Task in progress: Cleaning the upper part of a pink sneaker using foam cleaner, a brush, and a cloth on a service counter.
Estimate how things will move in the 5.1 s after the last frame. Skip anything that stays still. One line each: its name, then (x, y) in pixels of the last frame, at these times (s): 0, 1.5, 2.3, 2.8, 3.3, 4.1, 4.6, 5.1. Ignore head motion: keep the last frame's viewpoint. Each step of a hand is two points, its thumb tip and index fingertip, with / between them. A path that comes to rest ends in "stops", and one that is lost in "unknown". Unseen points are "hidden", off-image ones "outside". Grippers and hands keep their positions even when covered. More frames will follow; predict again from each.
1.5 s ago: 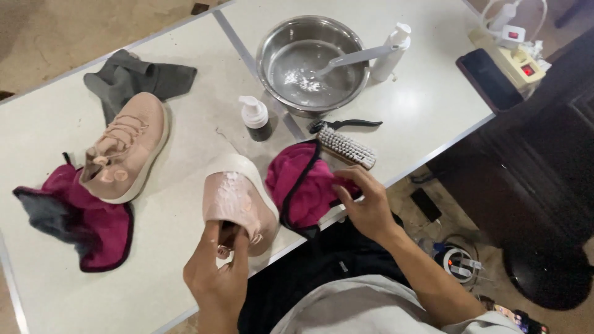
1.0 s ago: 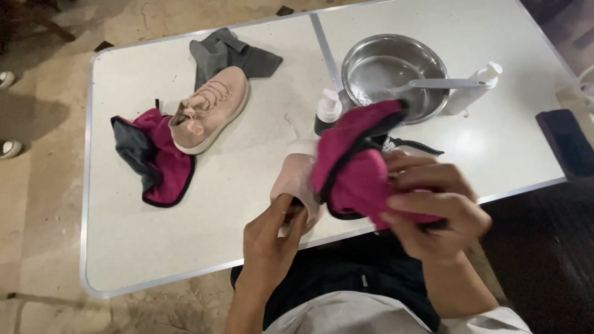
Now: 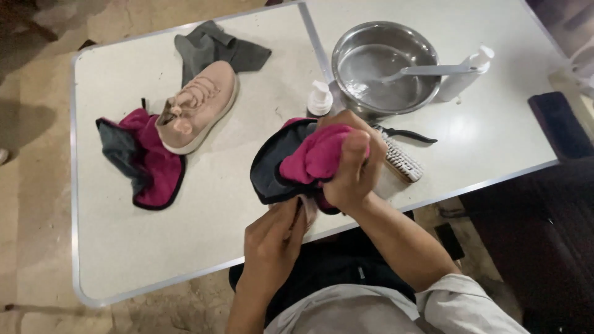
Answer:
pink sneaker: (307, 206) (293, 147) (273, 159) (273, 161) (275, 159) (290, 161) (290, 165) (286, 174)
magenta and grey cloth: (302, 162) (293, 190) (281, 211) (294, 208) (305, 196) (322, 205) (331, 207) (324, 211)
left hand: (305, 212)/(300, 197) (295, 219)/(285, 218) (283, 217)/(277, 221) (287, 215)/(278, 202) (293, 210)/(288, 201) (303, 212)/(304, 204) (300, 214)/(302, 205) (301, 220)/(301, 214)
right hand: (350, 140)/(313, 147) (296, 219)/(300, 184) (287, 237)/(282, 209) (291, 221)/(291, 199) (293, 215)/(291, 202) (325, 201)/(322, 187) (332, 198)/(331, 188) (323, 207)/(324, 191)

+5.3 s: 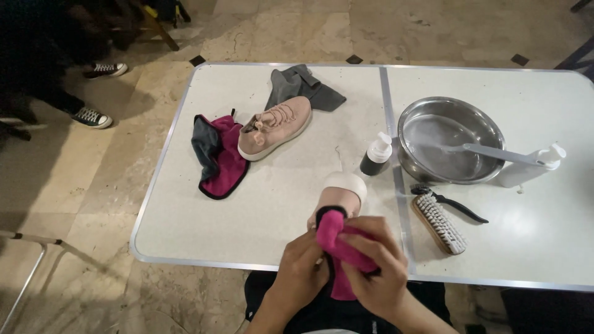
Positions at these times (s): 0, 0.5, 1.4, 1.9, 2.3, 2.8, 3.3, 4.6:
pink sneaker: (339, 198) (333, 200) (340, 203) (315, 194) (316, 186) (304, 197) (295, 193) (325, 200)
magenta and grey cloth: (343, 249) (338, 254) (347, 252) (360, 245) (363, 232) (360, 236) (368, 232) (371, 231)
left hand: (329, 245)/(328, 253) (324, 245)/(329, 245) (323, 240)/(337, 230) (315, 226)/(309, 231) (316, 221)/(313, 211) (295, 225)/(299, 227) (298, 235)/(297, 221) (324, 227)/(321, 223)
right hand: (343, 244)/(343, 235) (342, 247)/(337, 238) (363, 251)/(353, 243) (381, 233)/(370, 225) (383, 193)/(389, 179) (360, 209)/(367, 188) (382, 203)/(384, 184) (392, 224)/(360, 204)

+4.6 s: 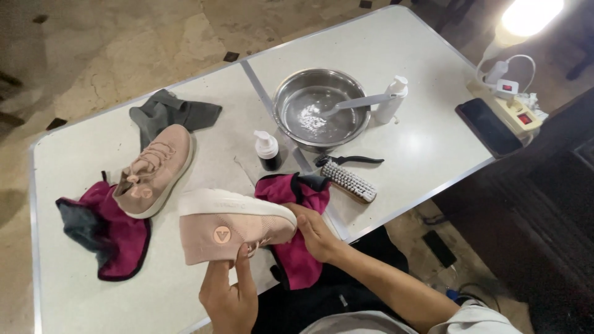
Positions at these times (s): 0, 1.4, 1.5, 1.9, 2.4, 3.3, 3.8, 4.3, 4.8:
pink sneaker: (234, 225) (234, 258) (225, 261) (216, 258) (203, 256) (199, 261) (205, 253) (211, 247) (214, 244)
black foam bottle with white pump: (268, 151) (268, 151) (268, 151) (270, 152) (285, 168) (254, 241) (258, 242) (268, 223) (271, 158)
left hand: (243, 252)/(241, 249) (259, 270)/(257, 243) (251, 266)/(252, 244) (251, 266)/(246, 249) (241, 249)/(226, 230) (235, 256)/(233, 243) (239, 253)/(233, 236) (247, 254)/(241, 235) (243, 261)/(242, 239)
right hand: (301, 216)/(273, 208) (283, 226)/(270, 210) (278, 215)/(273, 197) (258, 166)/(270, 131) (271, 179)/(275, 131) (247, 265)/(219, 228) (251, 263)/(224, 229) (260, 241)/(242, 204) (252, 166)/(264, 124)

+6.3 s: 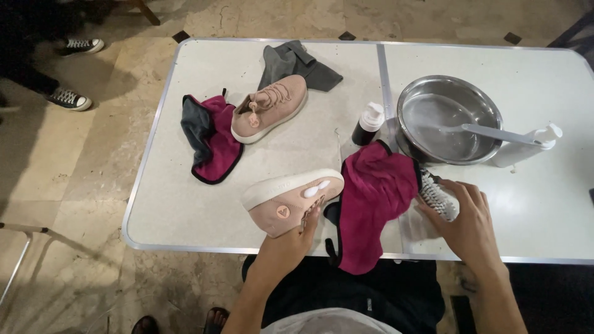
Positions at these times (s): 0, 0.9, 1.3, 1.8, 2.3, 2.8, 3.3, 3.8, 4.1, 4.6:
pink sneaker: (290, 199) (294, 201) (295, 199) (292, 201) (290, 202) (292, 200) (299, 202) (294, 208) (297, 207) (304, 207)
wooden brush with white bristles: (437, 196) (440, 202) (473, 193) (468, 122) (431, 125) (457, 106) (337, 203) (364, 176) (365, 180) (346, 207)
left hand: (304, 225)/(317, 209) (304, 226)/(320, 209) (309, 223)/(323, 207) (306, 224)/(318, 210) (302, 226)/(319, 211) (311, 223)/(319, 206) (334, 213)/(332, 210) (332, 216)/(331, 221) (339, 219)/(338, 233) (335, 227)/(339, 220)
right hand: (421, 211)/(438, 182) (431, 219)/(455, 192) (472, 197)/(486, 183) (459, 131)/(486, 101) (426, 135)/(436, 121) (446, 131)/(462, 95) (346, 211)/(348, 181) (364, 195)/(367, 166) (366, 197)/(369, 170) (356, 213)/(357, 184)

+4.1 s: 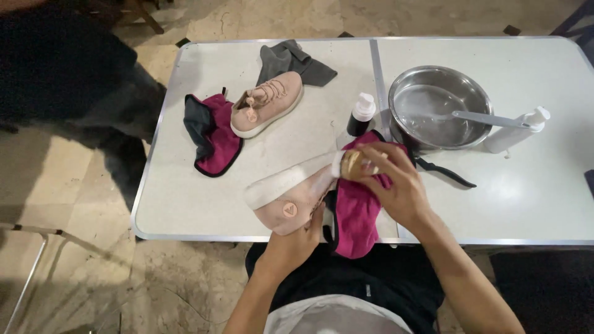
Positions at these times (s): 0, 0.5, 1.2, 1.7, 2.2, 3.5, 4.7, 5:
wooden brush with white bristles: (354, 165) (336, 191) (341, 187) (344, 189) (352, 178) (342, 193) (351, 180) (346, 186)
left hand: (330, 202)/(329, 216) (328, 212)/(332, 205) (326, 210)/(330, 200) (327, 210)/(330, 199) (328, 210)/(330, 196) (328, 209)/(332, 205) (323, 212)/(328, 210) (321, 213)/(324, 209)
right hand: (356, 183)/(357, 156) (348, 199)/(346, 170) (351, 197)/(350, 168) (352, 199)/(352, 169) (357, 193)/(358, 162) (350, 207)/(351, 175) (356, 200)/(358, 167) (351, 203)/(351, 175)

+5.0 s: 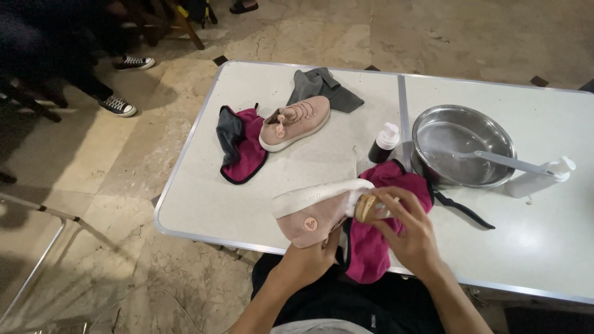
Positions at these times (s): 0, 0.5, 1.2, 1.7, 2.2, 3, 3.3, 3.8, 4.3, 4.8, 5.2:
wooden brush with white bristles: (368, 206) (365, 210) (373, 205) (354, 226) (360, 225) (362, 224) (355, 229) (366, 218) (374, 210) (355, 230) (354, 230)
right hand: (371, 224)/(374, 196) (371, 227)/(376, 195) (376, 224)/(382, 192) (365, 237)/(367, 207) (367, 237)/(368, 207) (367, 236)/(370, 205) (363, 238)/(364, 208) (371, 234)/(375, 202) (374, 230)/(382, 197) (366, 242)/(367, 210) (361, 242)/(362, 213)

